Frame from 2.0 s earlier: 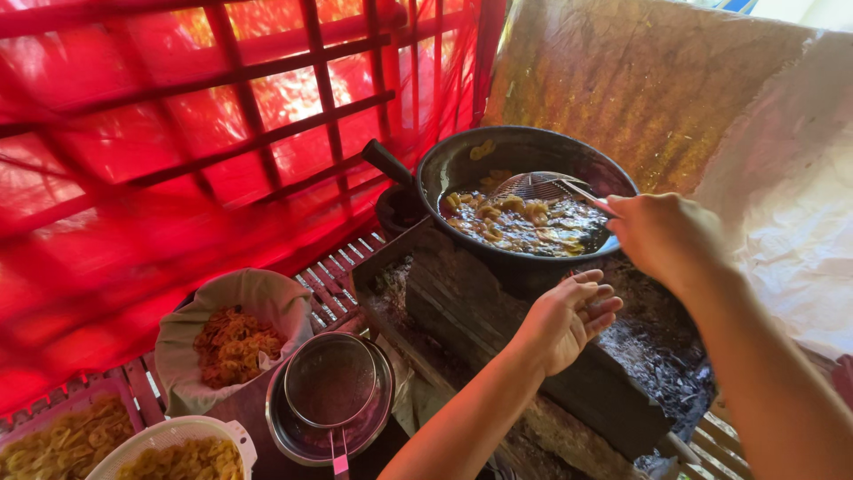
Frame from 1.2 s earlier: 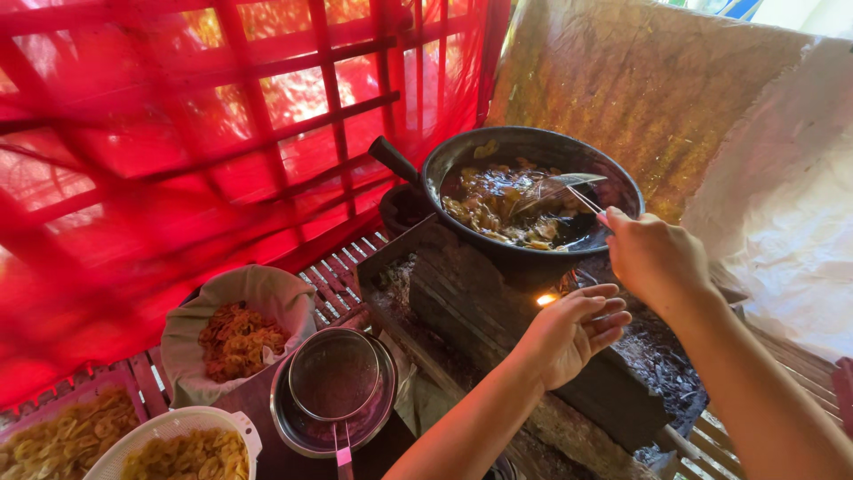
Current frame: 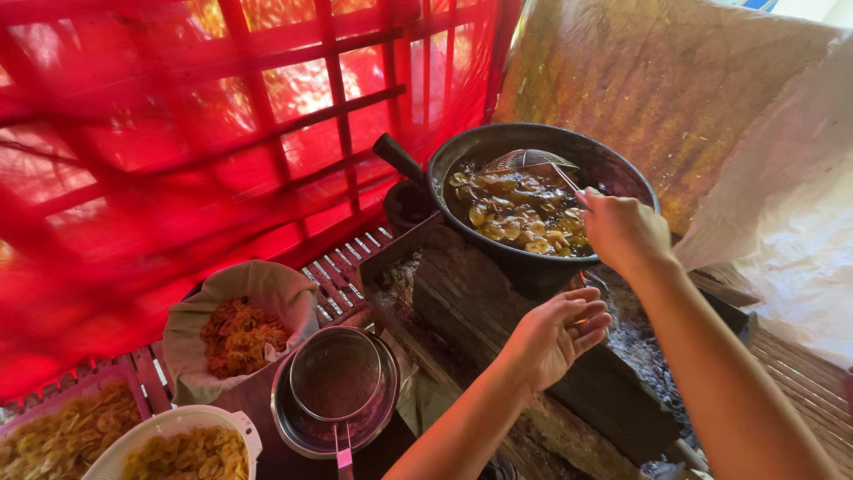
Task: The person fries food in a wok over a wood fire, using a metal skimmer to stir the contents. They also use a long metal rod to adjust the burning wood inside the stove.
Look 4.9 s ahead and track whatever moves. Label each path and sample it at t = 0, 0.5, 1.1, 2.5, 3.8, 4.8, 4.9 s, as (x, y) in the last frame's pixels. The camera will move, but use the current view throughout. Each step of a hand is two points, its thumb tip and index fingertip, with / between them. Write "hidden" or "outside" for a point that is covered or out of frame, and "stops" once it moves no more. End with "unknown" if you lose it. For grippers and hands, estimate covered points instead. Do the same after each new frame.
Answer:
metal wire skimmer with pink handle: (538, 164) (611, 209) (560, 204) (493, 158) (565, 191) (531, 154) (534, 165)
left hand: (577, 303)/(593, 293) (603, 313)/(623, 302) (569, 267)/(589, 267) (526, 212)/(539, 206) (605, 266)/(612, 240) (564, 225)/(575, 209) (572, 233)/(582, 218)
right hand: (584, 211)/(586, 199) (702, 262)/(707, 239) (587, 270)/(589, 242) (532, 227)/(524, 191) (602, 276)/(606, 247) (566, 231)/(564, 205) (575, 241)/(572, 213)

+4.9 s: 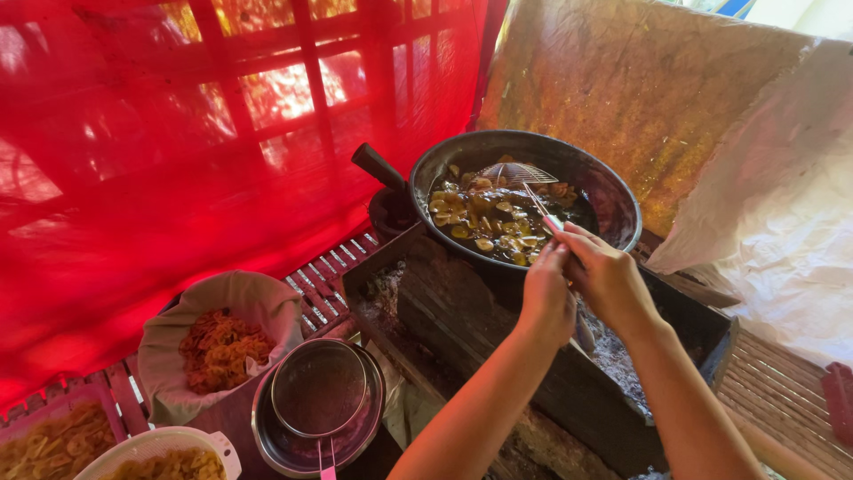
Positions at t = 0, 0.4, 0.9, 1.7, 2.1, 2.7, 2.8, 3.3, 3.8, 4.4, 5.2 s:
metal wire skimmer with pink handle: (520, 177) (564, 210) (569, 237) (531, 147) (510, 168) (580, 217) (585, 235) (549, 218) (546, 175) (522, 151) (536, 144)
left hand: (560, 246)/(570, 230) (652, 301)/(659, 271) (659, 326)/(664, 295) (573, 226)/(579, 202) (554, 231)/(559, 212) (682, 352)/(679, 288) (686, 374)/(688, 308) (599, 320)/(602, 290) (571, 297)/(570, 276) (542, 300)/(547, 279) (560, 319)/(565, 298)
right hand: (562, 256)/(558, 227) (655, 313)/(644, 267) (668, 335)/(654, 286) (574, 236)/(574, 207) (559, 239)/(552, 207) (704, 316)/(696, 281) (716, 334)/(706, 295) (606, 315)/(590, 266) (593, 241)/(595, 215) (572, 222)/(565, 195) (589, 211)/(580, 178)

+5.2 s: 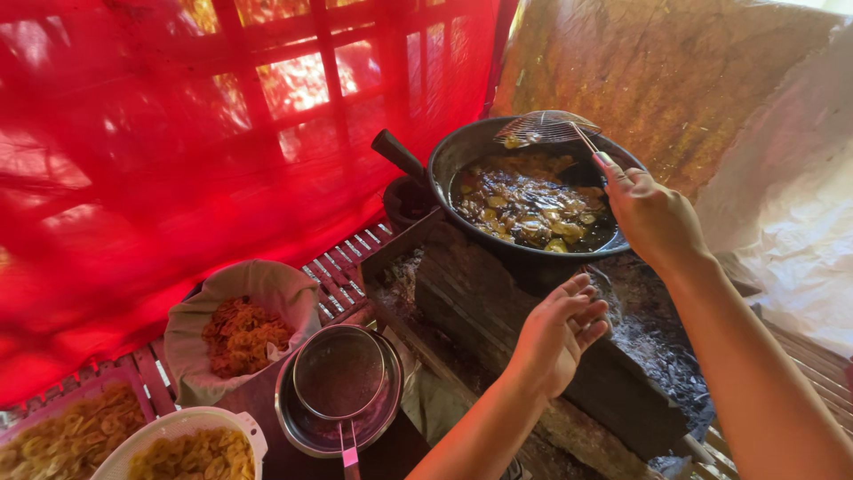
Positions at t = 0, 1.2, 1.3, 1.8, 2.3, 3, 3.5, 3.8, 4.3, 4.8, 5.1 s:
metal wire skimmer with pink handle: (557, 127) (555, 158) (552, 159) (541, 182) (477, 144) (551, 170) (635, 193) (613, 197) (548, 181) (530, 124) (518, 149)
left hand: (580, 299)/(584, 280) (574, 300)/(582, 277) (568, 298)/(574, 276) (575, 290)/(592, 266) (560, 297)/(573, 278) (591, 313)/(606, 295) (610, 331)/(623, 313) (600, 335)/(614, 315) (582, 330)/(595, 309) (555, 317)/(566, 298) (546, 315)/(557, 298)
right hand: (610, 192)/(600, 160) (589, 208)/(594, 193) (595, 201)/(602, 187) (579, 218)/(589, 208) (543, 187)/(532, 170) (665, 205)/(632, 189) (770, 245)/(747, 213) (696, 251)/(688, 228) (599, 250)/(590, 226) (578, 184)/(577, 157) (567, 197)/(558, 180)

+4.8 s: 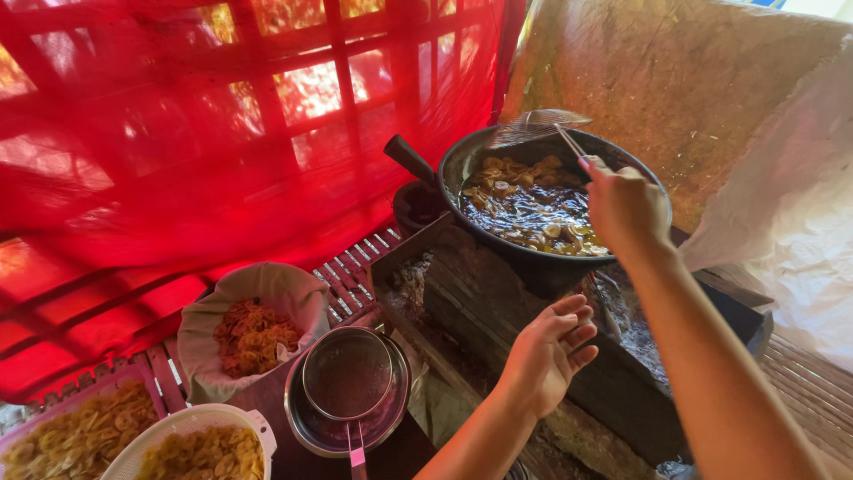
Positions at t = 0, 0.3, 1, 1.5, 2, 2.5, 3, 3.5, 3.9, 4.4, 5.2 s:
metal wire skimmer with pink handle: (544, 127) (531, 151) (612, 210) (602, 205) (578, 169) (557, 133) (578, 177) (619, 213) (582, 199) (575, 172) (530, 176)
left hand: (568, 318)/(578, 300) (559, 317)/(569, 299) (601, 330)/(615, 314) (596, 332)/(610, 316) (587, 332)/(601, 316) (572, 325)/(585, 312) (589, 333)/(603, 318) (596, 328)/(603, 310) (595, 314)/(594, 291) (598, 267)/(608, 246) (618, 270)/(631, 242)
right hand: (591, 186)/(591, 159) (580, 199)/(570, 182) (752, 237)/(746, 204) (675, 235)/(668, 215) (634, 232)/(632, 205) (597, 199)/(597, 177) (637, 202)/(636, 200) (735, 251)/(723, 222) (631, 248)/(627, 226) (613, 234)/(611, 209) (618, 247)/(593, 222)

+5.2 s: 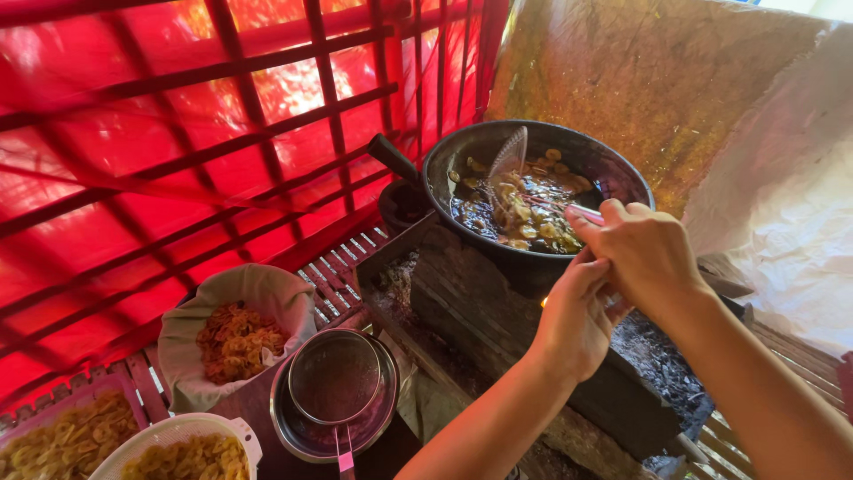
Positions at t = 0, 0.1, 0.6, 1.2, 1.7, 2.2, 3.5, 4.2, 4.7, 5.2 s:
metal wire skimmer with pink handle: (510, 171) (531, 168) (631, 196) (556, 184) (551, 157) (546, 123) (602, 212) (559, 161) (565, 150) (580, 201)
left hand: (598, 264)/(610, 236) (616, 264)/(629, 234) (732, 307)/(735, 269) (619, 285)/(622, 254) (600, 279)/(604, 260) (593, 276)/(599, 258) (616, 294)/(627, 275) (597, 302)/(608, 286) (584, 301)/(596, 285) (611, 313)/(624, 297)
right hand: (598, 240)/(573, 216) (614, 235)/(588, 212) (753, 258)/(726, 225) (612, 249)/(616, 222) (617, 205)/(621, 182) (610, 180)/(614, 157) (705, 269)/(696, 238) (626, 235)/(627, 210) (620, 214)/(620, 197) (697, 250)/(692, 221)

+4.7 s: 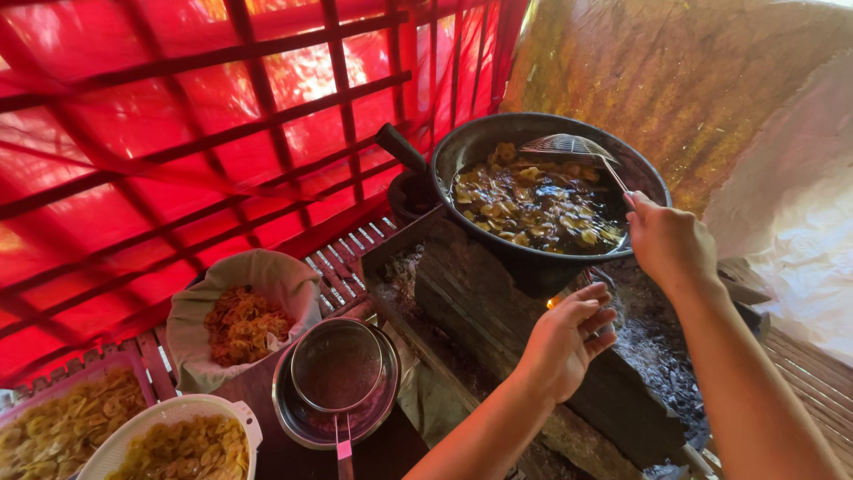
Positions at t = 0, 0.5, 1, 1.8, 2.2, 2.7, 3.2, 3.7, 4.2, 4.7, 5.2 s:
metal wire skimmer with pink handle: (576, 148) (588, 202) (588, 192) (495, 149) (494, 192) (622, 189) (569, 190) (548, 142) (555, 138) (587, 190) (593, 218)
left hand: (588, 306)/(602, 290) (616, 319)/(631, 303) (603, 322)/(619, 306) (564, 313)/(579, 298) (591, 325)/(608, 308) (614, 335)/(632, 320) (610, 340)/(629, 325) (586, 324)/(604, 309) (588, 327)/(606, 312) (600, 335)/(619, 320) (614, 347)/(635, 333)
right hand: (631, 216)/(632, 198) (709, 259)/(706, 227) (642, 254)/(635, 230) (549, 205)/(543, 185) (605, 233)/(576, 221) (750, 242)/(725, 210) (651, 249)/(657, 223) (616, 193)/(621, 171) (602, 202)/(600, 180) (665, 262)/(658, 230) (682, 285)/(671, 254)

